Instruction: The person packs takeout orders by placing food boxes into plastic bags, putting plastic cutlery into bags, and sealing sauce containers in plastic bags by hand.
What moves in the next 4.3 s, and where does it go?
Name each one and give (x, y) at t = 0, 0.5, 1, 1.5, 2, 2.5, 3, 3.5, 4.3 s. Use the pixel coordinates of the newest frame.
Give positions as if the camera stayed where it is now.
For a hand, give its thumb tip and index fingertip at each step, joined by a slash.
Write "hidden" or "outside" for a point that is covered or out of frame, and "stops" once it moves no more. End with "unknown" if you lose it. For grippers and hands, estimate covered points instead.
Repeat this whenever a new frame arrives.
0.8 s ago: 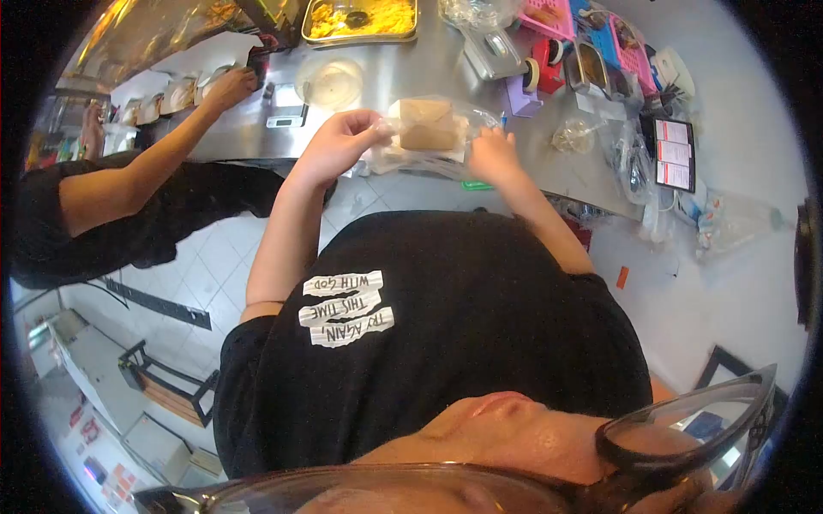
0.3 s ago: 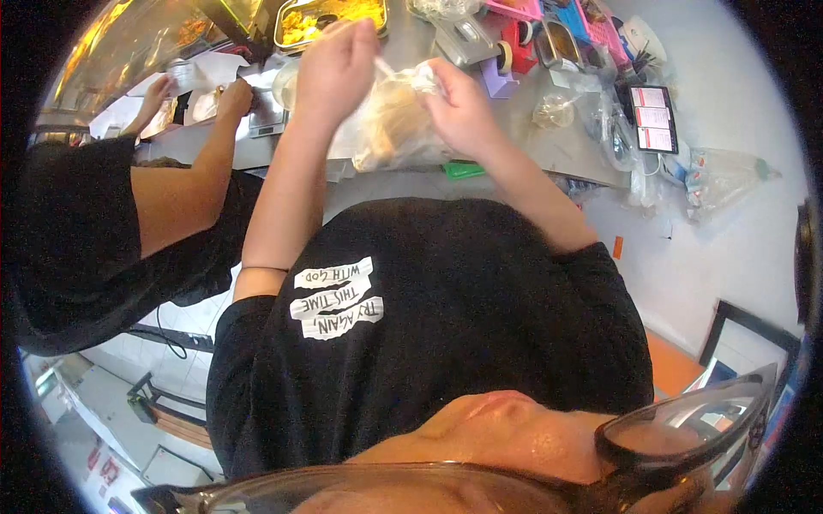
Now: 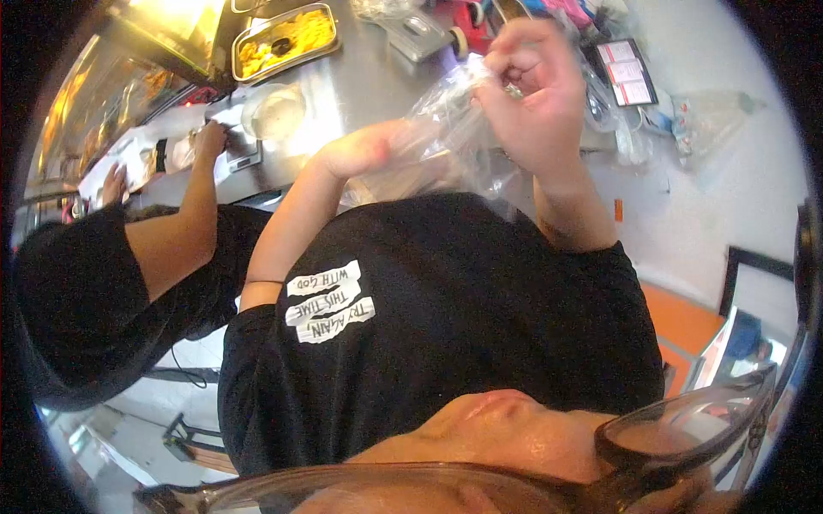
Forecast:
brown food box in clear plastic bag: (431, 157) (443, 98) (552, 62) (431, 97) (421, 98) (410, 111) (412, 110) (407, 114) (417, 103)
left hand: (419, 141)/(450, 139) (398, 31)/(408, 43) (504, 24)/(499, 25) (431, 97)/(411, 83) (425, 98)/(401, 87) (401, 110)/(395, 107) (407, 114)/(406, 101) (403, 115)/(397, 106) (433, 110)/(421, 94)
right hand: (475, 73)/(481, 49) (503, 109)/(530, 78) (580, 64)/(554, 66) (611, 84)/(616, 85) (560, 91)/(557, 72) (552, 77)/(553, 75) (539, 75)/(537, 72) (547, 73)/(547, 71) (522, 82)/(524, 75)

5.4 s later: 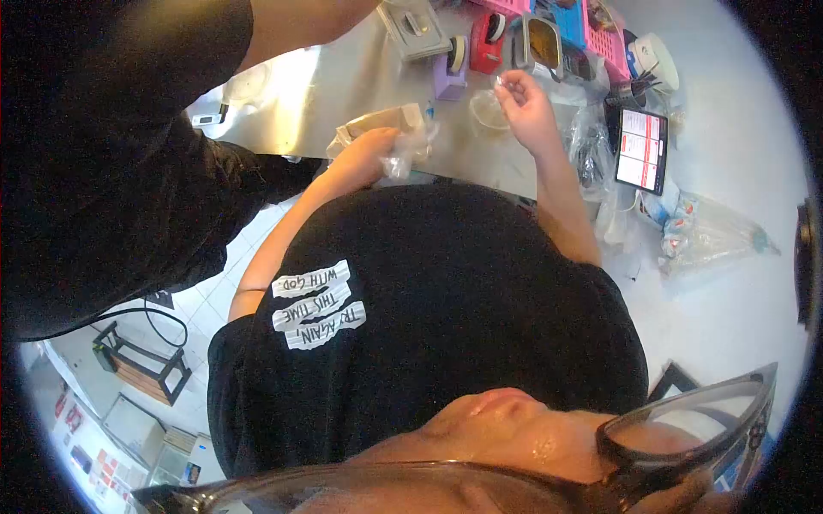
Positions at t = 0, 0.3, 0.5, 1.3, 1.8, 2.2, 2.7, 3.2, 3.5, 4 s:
brown food box in clear plastic bag: (383, 135) (380, 145) (378, 151) (403, 137) (415, 127) (404, 138) (393, 139) stops
round sauce container in tied clear bag: (491, 108) (395, 79) (365, 95) stops
left hand: (390, 158)/(400, 142) (384, 160)/(399, 149) (384, 142)/(389, 128) (385, 154)/(382, 137) (383, 151)/(386, 134) (377, 153)/(384, 136) (376, 154)/(385, 134) (373, 148)/(384, 131) (382, 154)/(380, 135) (374, 153)/(380, 136)
right hand: (497, 87)/(499, 82) (406, 98)/(404, 90) (383, 122)/(377, 116) (533, 69)/(535, 67) (568, 54)/(569, 54) (598, 51)/(591, 49) (407, 116)/(408, 113) (391, 123)/(387, 120) (388, 136)/(381, 129) (393, 126)/(389, 119)

